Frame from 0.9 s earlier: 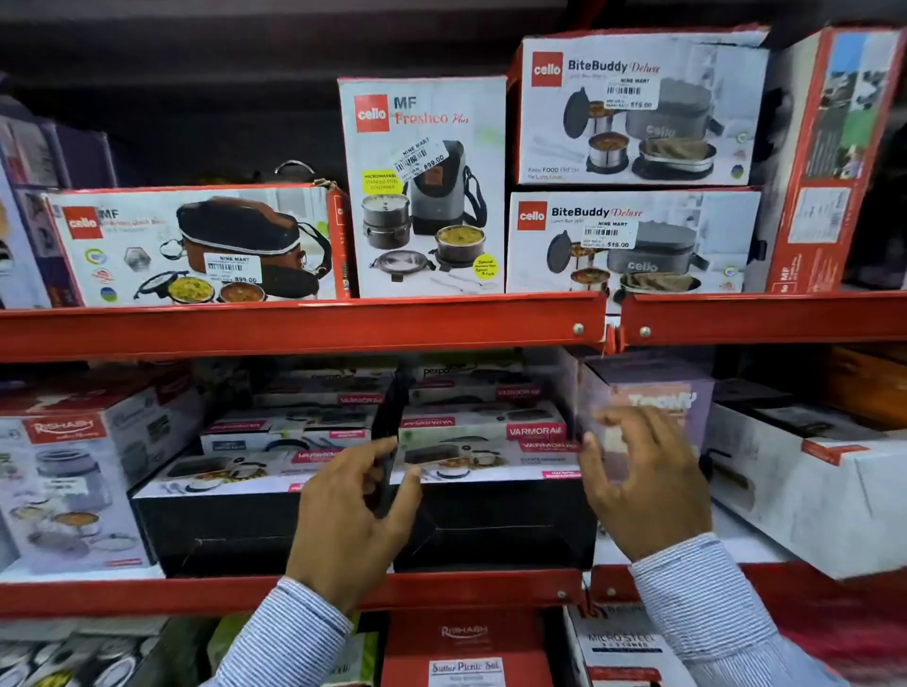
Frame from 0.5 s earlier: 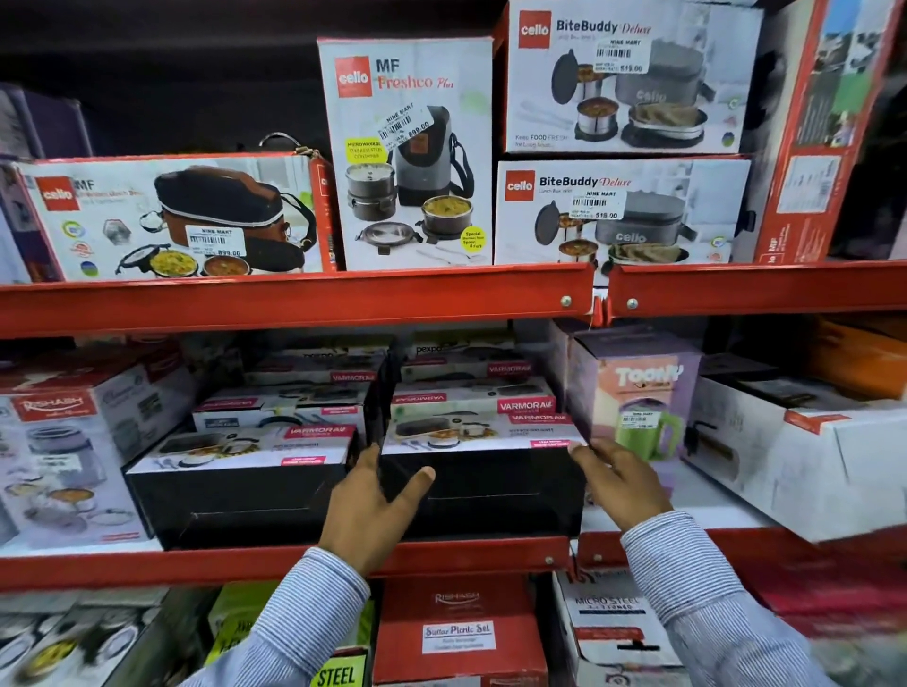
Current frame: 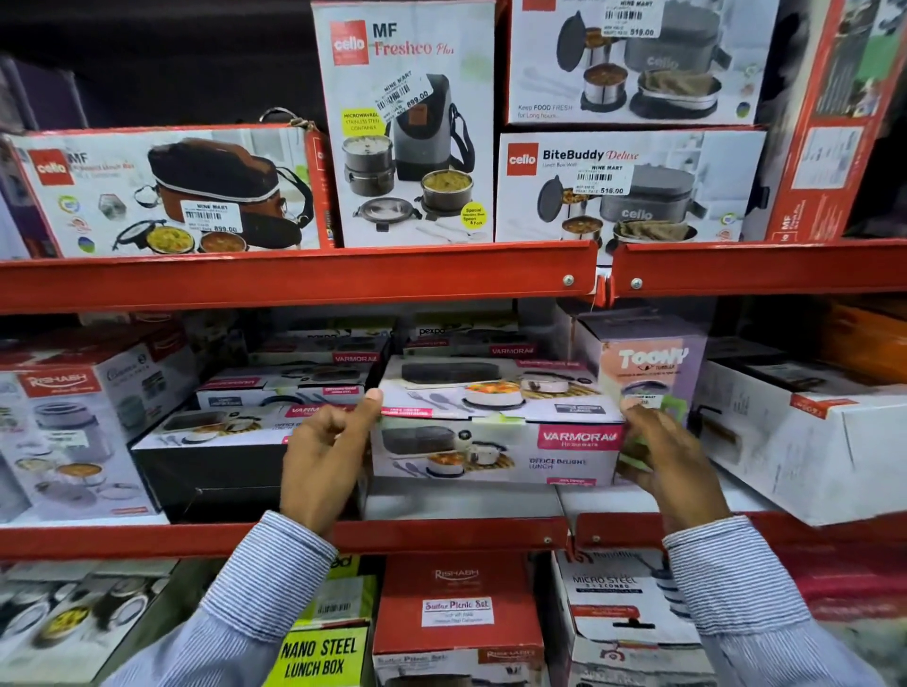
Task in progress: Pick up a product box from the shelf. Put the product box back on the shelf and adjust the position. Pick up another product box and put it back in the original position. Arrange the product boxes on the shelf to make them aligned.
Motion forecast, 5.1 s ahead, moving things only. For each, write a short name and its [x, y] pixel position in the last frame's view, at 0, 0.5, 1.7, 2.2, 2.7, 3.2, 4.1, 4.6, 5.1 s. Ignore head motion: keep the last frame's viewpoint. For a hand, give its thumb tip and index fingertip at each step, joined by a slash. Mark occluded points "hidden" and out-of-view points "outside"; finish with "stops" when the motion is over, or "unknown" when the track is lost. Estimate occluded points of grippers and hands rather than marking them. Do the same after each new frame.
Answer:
white and pink Varmora lunch box carton: [496, 422] [487, 451] stops
white and pink Varmora lunch box carton: [238, 465] [238, 465] [216, 466] [189, 448] [224, 417] [260, 460] [255, 466] stops
left hand: [380, 393]/[371, 441] [391, 502]/[392, 459] [157, 467]/[124, 436] [90, 424]/[146, 442] [130, 463]/[130, 420] [160, 506]/[166, 465] [165, 503]/[162, 467] [215, 509]/[219, 496] [389, 512]/[373, 468]
right hand: [621, 409]/[616, 427] [580, 502]/[586, 468] [327, 454]/[354, 421] [305, 422]/[323, 417] [326, 448]/[344, 414] [342, 497]/[361, 473] [334, 507]/[357, 477] [432, 519]/[439, 488] [555, 511]/[588, 465]

